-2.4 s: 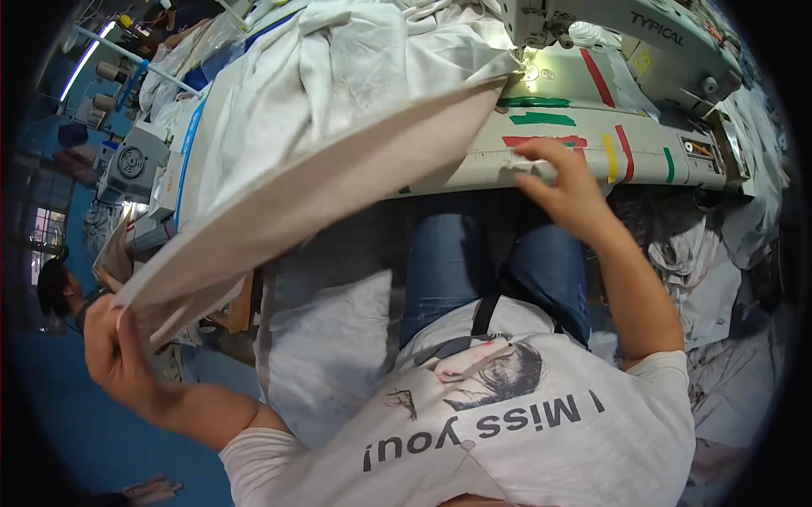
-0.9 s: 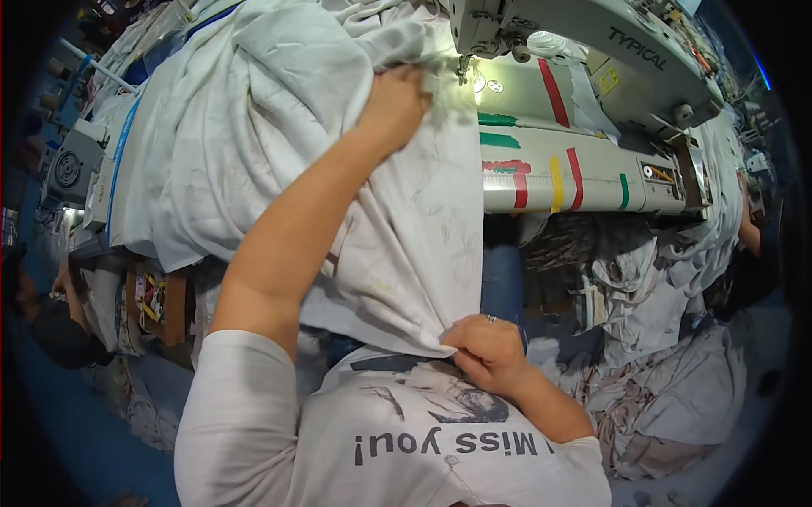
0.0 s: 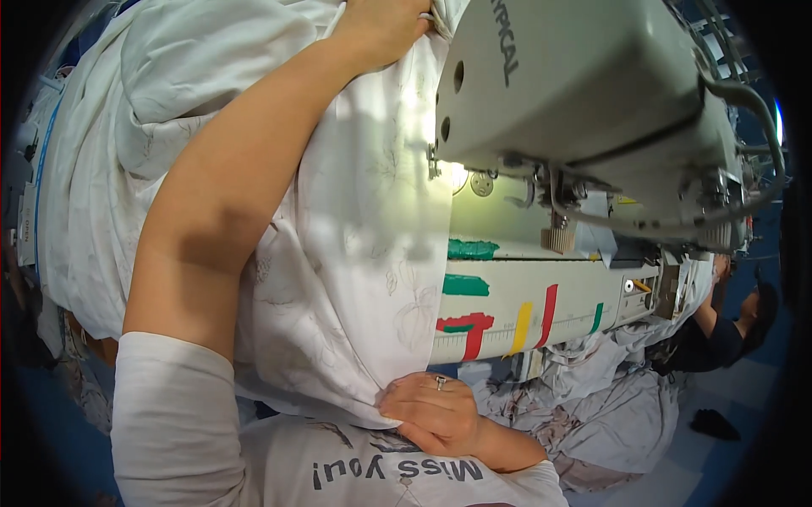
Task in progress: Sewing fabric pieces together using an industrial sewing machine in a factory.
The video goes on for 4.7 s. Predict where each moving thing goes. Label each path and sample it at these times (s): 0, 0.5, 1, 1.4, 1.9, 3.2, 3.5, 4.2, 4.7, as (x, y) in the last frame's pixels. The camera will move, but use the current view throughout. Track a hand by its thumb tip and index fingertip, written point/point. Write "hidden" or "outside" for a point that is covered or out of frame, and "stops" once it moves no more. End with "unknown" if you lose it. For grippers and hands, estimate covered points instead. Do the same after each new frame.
large white and pale pink fabric cover: (311, 184) (306, 167) (272, 166) (294, 173) (235, 217) (146, 355) (155, 305) (127, 351) (114, 351)
left hand: (416, 42)/(418, 21) outside outside (498, 0)/(482, 13) (194, 15)/(226, 17) unknown
right hand: (397, 421)/(388, 408) (405, 334)/(397, 323) (403, 317)/(398, 305) (395, 367)/(395, 359) (382, 375)/(373, 366) (433, 407)/(416, 404) (286, 425)/(277, 438) (177, 393)/(179, 371) (170, 394)/(159, 361)

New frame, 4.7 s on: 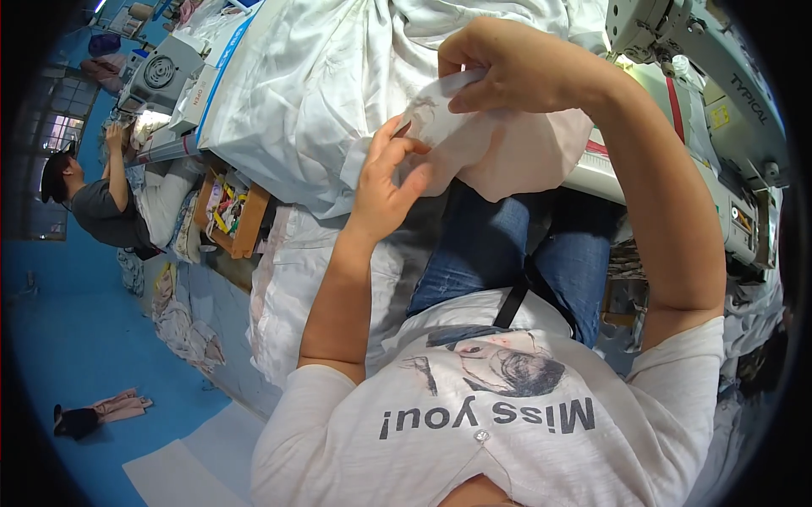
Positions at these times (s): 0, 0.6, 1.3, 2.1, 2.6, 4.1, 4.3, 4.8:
large white and pale pink fabric cover: (374, 101) (447, 69) (422, 73) (465, 91) (518, 106) (505, 64) (502, 66) (459, 61)
left hand: (421, 164)/(421, 149) (238, 164)/(237, 167) (229, 164)/(223, 167) (586, 84)/(591, 69) (584, 31)/(591, 25) (520, 10)/outside (502, 27)/(496, 2) (414, 34)/outside
right hand: (459, 105)/(459, 85) (564, 165)/(577, 142) (479, 267)/(475, 239) (562, 314)/(562, 299) (570, 294)/(567, 279) (614, 153)/(601, 131) (619, 152)/(604, 132) (598, 178)/(589, 148)

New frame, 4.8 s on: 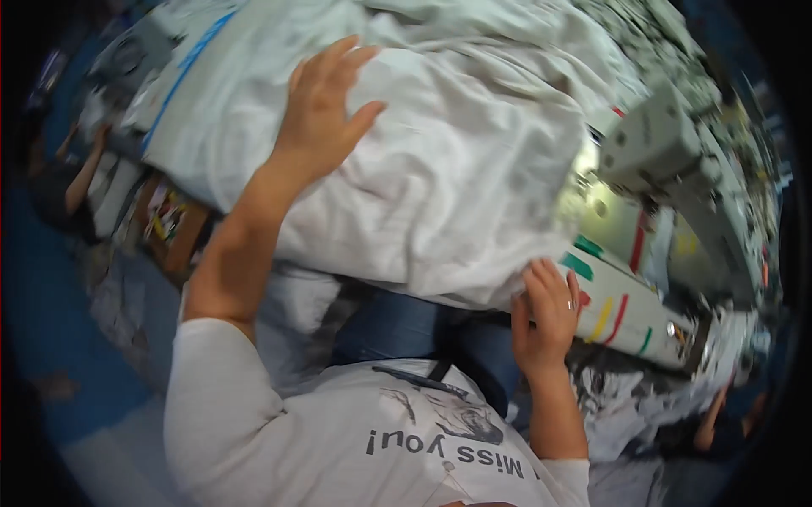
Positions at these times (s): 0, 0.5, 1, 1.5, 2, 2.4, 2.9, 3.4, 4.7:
large white and pale pink fabric cover: (412, 152) (394, 123) (461, 124) (481, 108) (454, 140) (460, 140) (458, 124) (454, 177) (397, 143)
left hand: (373, 100)/(365, 49) (236, 100)/(223, 102) (439, 273)/(454, 255) outside (546, 386)/(567, 373) (340, 63)/(342, 55) outside outside (238, 137)/(241, 122)
right hand: (529, 300)/(527, 274) (460, 284)/(453, 256) (512, 210)/(525, 167) (501, 309)/(513, 246) (569, 302)/(619, 219) (496, 271)/(513, 225) (525, 281)/(525, 281) (655, 334)/(657, 325) (498, 194)/(502, 190)

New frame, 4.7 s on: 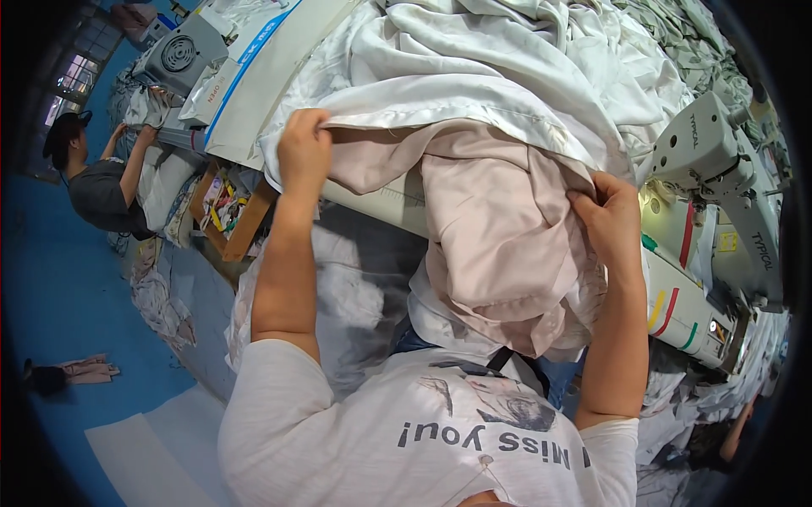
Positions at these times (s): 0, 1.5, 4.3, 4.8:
large white and pale pink fabric cover: (482, 139) (536, 140) (521, 201) (492, 200)
left hand: (320, 128)/(323, 113) outside unknown
right hand: (572, 189)/(574, 186) (632, 236)/(628, 255) (517, 305)/(517, 295) (483, 308)/(487, 305)

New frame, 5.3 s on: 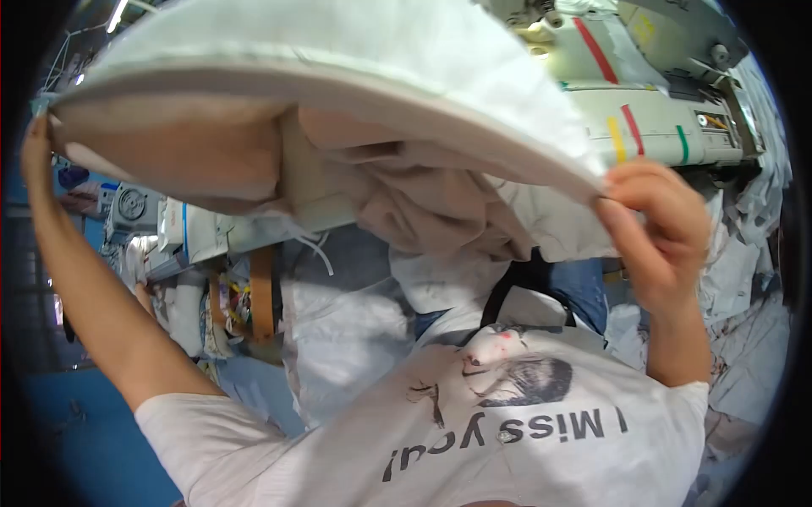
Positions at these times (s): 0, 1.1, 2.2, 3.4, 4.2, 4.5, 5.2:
large white and pale pink fabric cover: (368, 120) (401, 123) (363, 121) (319, 118) (416, 129) (448, 135) (431, 155)
right hand: (606, 197)/(606, 199) (538, 181)/(553, 190) (496, 33)/(471, 15) (340, 166)/(348, 145) unknown

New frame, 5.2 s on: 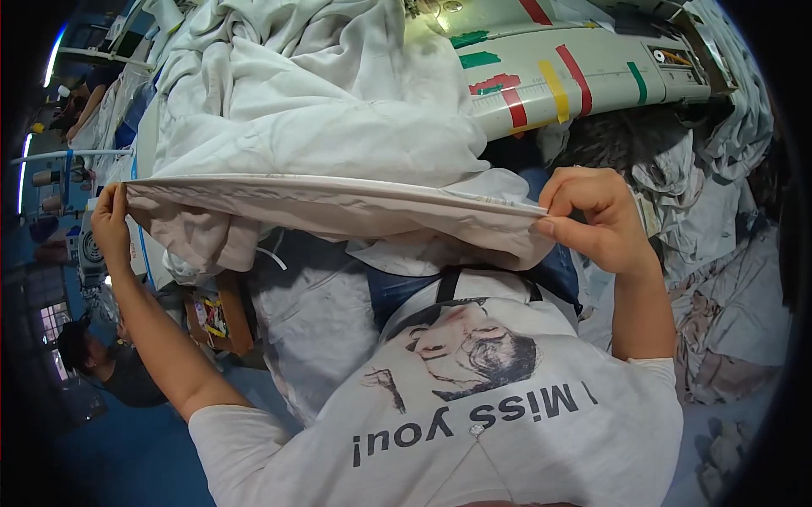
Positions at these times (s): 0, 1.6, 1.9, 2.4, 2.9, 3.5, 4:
large white and pale pink fabric cover: (336, 146) (321, 130) (328, 129) (324, 150) (326, 153) (349, 111) (328, 104)
right hand: (544, 233)/(561, 233) (567, 103)/(551, 81) (491, 157)/(505, 120) (429, 242)/(428, 224) (490, 60)/(476, 21) (559, 159)/(569, 155) (487, 69)/(489, 59)

